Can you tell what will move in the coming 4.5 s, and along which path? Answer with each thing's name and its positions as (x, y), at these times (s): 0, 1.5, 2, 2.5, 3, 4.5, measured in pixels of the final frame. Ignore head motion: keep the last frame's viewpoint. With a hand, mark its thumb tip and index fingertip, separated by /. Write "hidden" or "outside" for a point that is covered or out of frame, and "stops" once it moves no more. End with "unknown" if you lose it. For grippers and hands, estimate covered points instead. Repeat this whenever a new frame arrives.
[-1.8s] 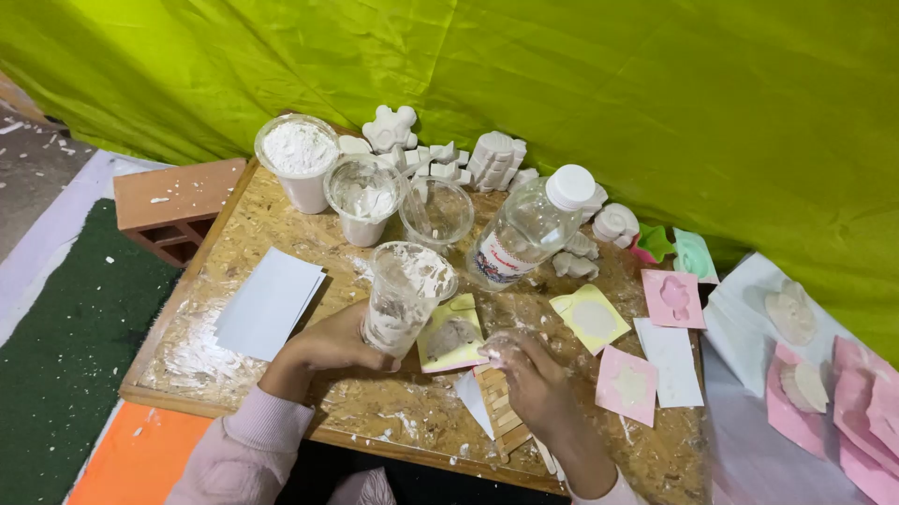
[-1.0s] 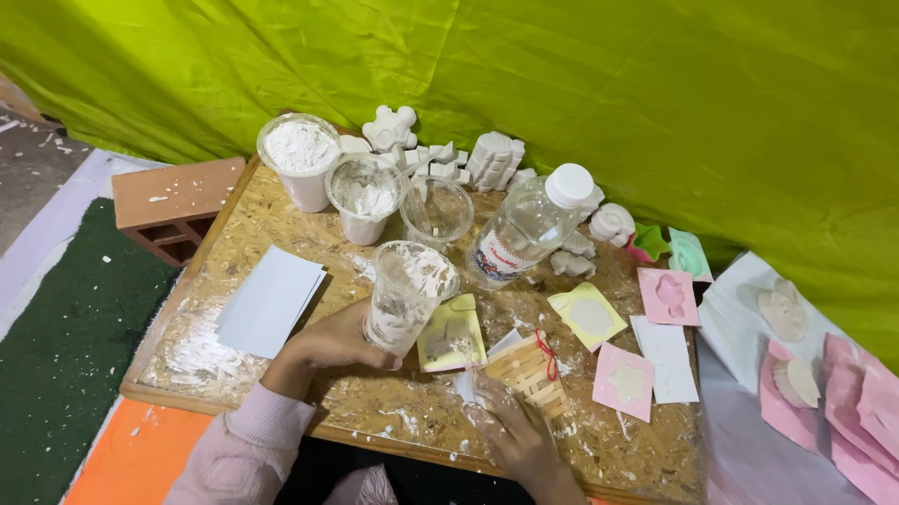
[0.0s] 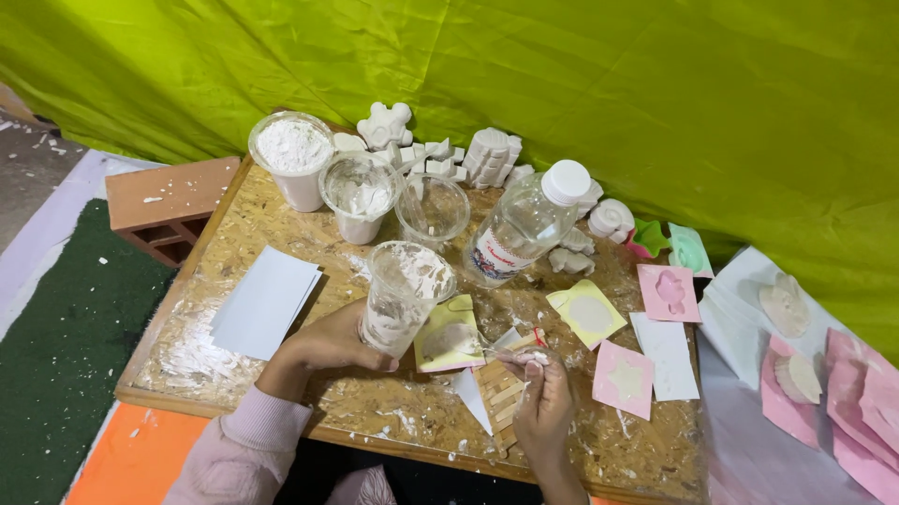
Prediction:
plaster-coated spoon: (494, 353) (465, 387) (486, 372) (488, 377) (497, 370) (499, 381)
right hand: (533, 368)/(522, 357) (484, 416)/(487, 400) (512, 403)/(502, 393) (515, 414)/(505, 423) (521, 397)/(506, 389) (533, 407)/(515, 403)

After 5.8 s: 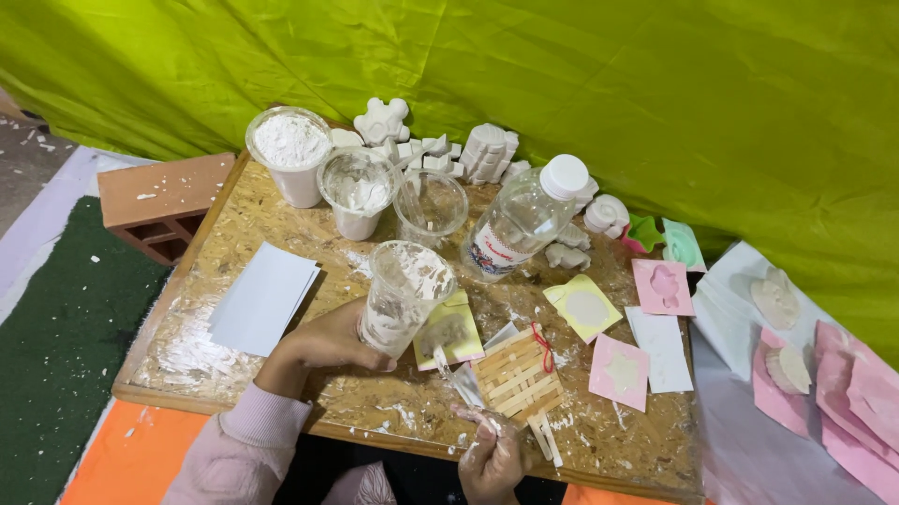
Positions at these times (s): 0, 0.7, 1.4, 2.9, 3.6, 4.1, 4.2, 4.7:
clear plastic cup with wet plaster: (403, 297) (403, 297) (404, 296) (404, 306) (372, 289) stops
plaster-coated spoon: (461, 393) (466, 376) (488, 372) (518, 347) (523, 342) (517, 347) (507, 349) (491, 358)
left hand: (390, 367)/(415, 328) (387, 370)/(422, 323) (389, 368)/(417, 321) (388, 376)/(415, 318) (391, 343)/(384, 289) (359, 352)/(340, 339) (382, 372)/(379, 366) (412, 340)/(411, 333)
right hand: (490, 424)/(472, 409) (497, 392)/(478, 391) (532, 380)/(509, 385) (553, 368)/(535, 361) (553, 370)/(538, 353) (540, 372)/(528, 354) (532, 377)/(519, 363) (524, 387)/(514, 370)

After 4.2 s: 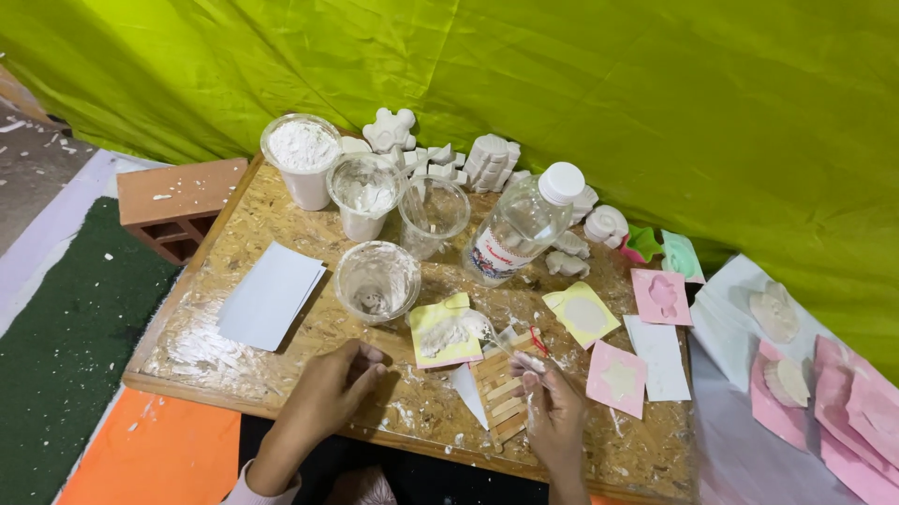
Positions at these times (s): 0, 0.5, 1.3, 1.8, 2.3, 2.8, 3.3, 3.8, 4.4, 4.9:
plaster-coated spoon: (506, 349) (490, 358) (504, 359) (500, 353) (498, 352) (508, 363) (495, 362) (490, 369) (496, 372) (489, 383)
left hand: (384, 367)/(381, 362) (414, 338)/(413, 332) (419, 340)/(416, 326) (418, 339)/(417, 322) (418, 339)/(415, 324) (418, 338)/(416, 325) (422, 340)/(419, 320) (425, 340)/(422, 318) (430, 344)/(425, 321) (431, 345)/(427, 323)
right hand: (530, 378)/(518, 364) (522, 387)/(512, 370) (522, 398)/(516, 382) (527, 390)/(515, 384) (529, 386)/(518, 374) (529, 397)/(514, 398) (511, 396)/(500, 378) (510, 404)/(494, 403) (516, 412)/(501, 404) (506, 419)/(491, 411)

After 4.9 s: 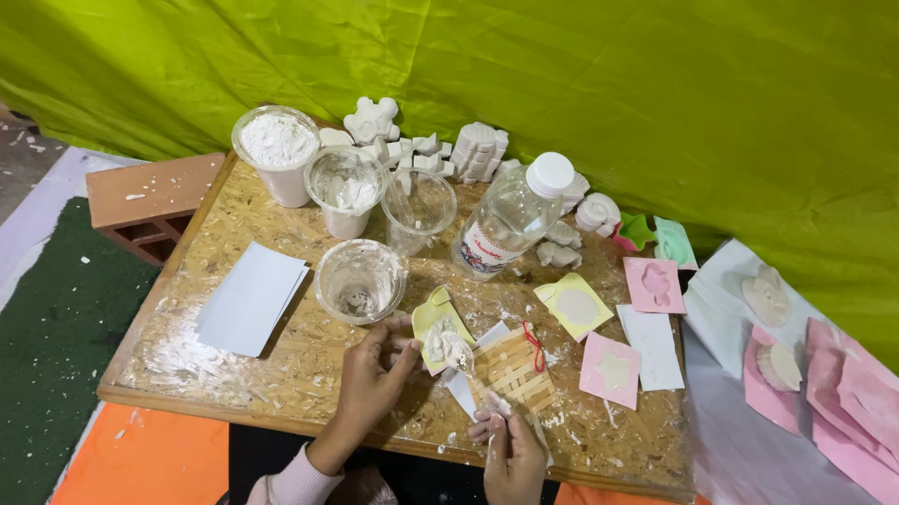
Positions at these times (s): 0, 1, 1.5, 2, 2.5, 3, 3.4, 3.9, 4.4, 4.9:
plaster-coated spoon: (479, 382) (467, 376) (480, 367) (470, 334) (410, 297) (471, 352) (461, 362) (474, 346) stops
yellow silicone mold: (442, 331) (445, 332) (439, 331) (435, 335) (424, 328) (434, 327) stops
right hand: (497, 418)/(481, 409) (490, 404)/(481, 380) (496, 397)/(489, 372) (497, 379)/(480, 370) (451, 341)/(447, 342) (500, 377)/(491, 363) (483, 389)/(482, 391) (497, 372)/(493, 363) (506, 369)/(502, 368) (501, 372)/(499, 357)

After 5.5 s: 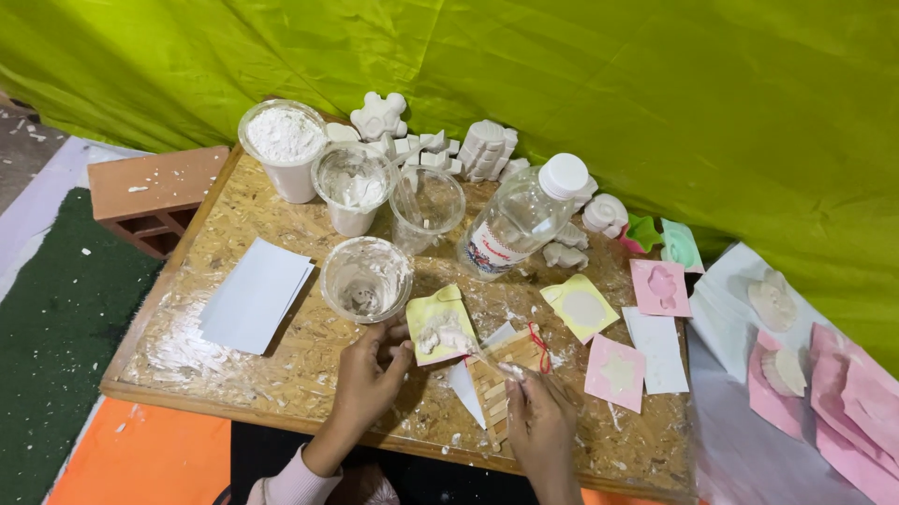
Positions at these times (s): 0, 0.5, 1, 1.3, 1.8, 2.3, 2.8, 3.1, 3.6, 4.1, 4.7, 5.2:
plaster-coated spoon: (485, 358) (477, 375) (475, 377) (471, 375) (485, 356) (413, 302) (409, 296) (410, 294) (431, 299) (434, 294) (468, 349) (470, 348)
left hand: (409, 344)/(407, 315) (425, 354)/(412, 311) (434, 361)/(421, 315) (438, 361)/(432, 336) (429, 359)/(421, 323) (417, 352)/(414, 324) (420, 355)/(411, 317) (416, 352)/(404, 320) (416, 350)/(404, 328) (421, 356)/(404, 323) stops
right hand: (513, 383)/(507, 386) (496, 408)/(488, 395) (495, 412)/(492, 436) (494, 404)/(479, 391) (511, 390)/(497, 370) (443, 333)/(443, 335) (448, 328)/(449, 321) (453, 326)/(452, 324) (465, 332)/(467, 340) (473, 330)/(470, 334) (498, 375)/(493, 390) (500, 377)/(496, 389)

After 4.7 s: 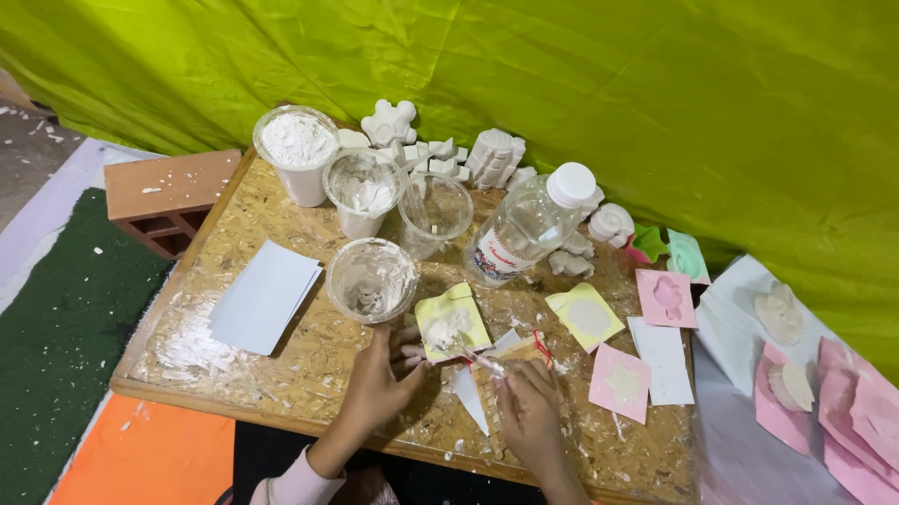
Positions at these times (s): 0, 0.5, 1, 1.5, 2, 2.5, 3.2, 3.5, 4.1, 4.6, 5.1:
plaster-coated spoon: (472, 355) (474, 354) (481, 361) (478, 362) (475, 363) (480, 344) (472, 360) (482, 352) (492, 336) (476, 344) (504, 345)
left hand: (427, 368)/(412, 331) (428, 367)/(410, 332) (428, 366)/(410, 317) (426, 367)/(410, 319) (426, 367)/(410, 318) (426, 368)/(412, 329) (429, 368)/(412, 317) (429, 368)/(408, 316) (432, 370)/(415, 307) stops
right hand: (502, 381)/(497, 396) (503, 383)/(500, 395) (516, 396)/(507, 403) (515, 392)/(508, 400) (519, 387)/(516, 399) (516, 359)/(509, 367) (504, 383)/(498, 392) (512, 381)/(504, 371) (516, 360)/(509, 373) (505, 374)/(500, 369) (533, 375)/(527, 378)

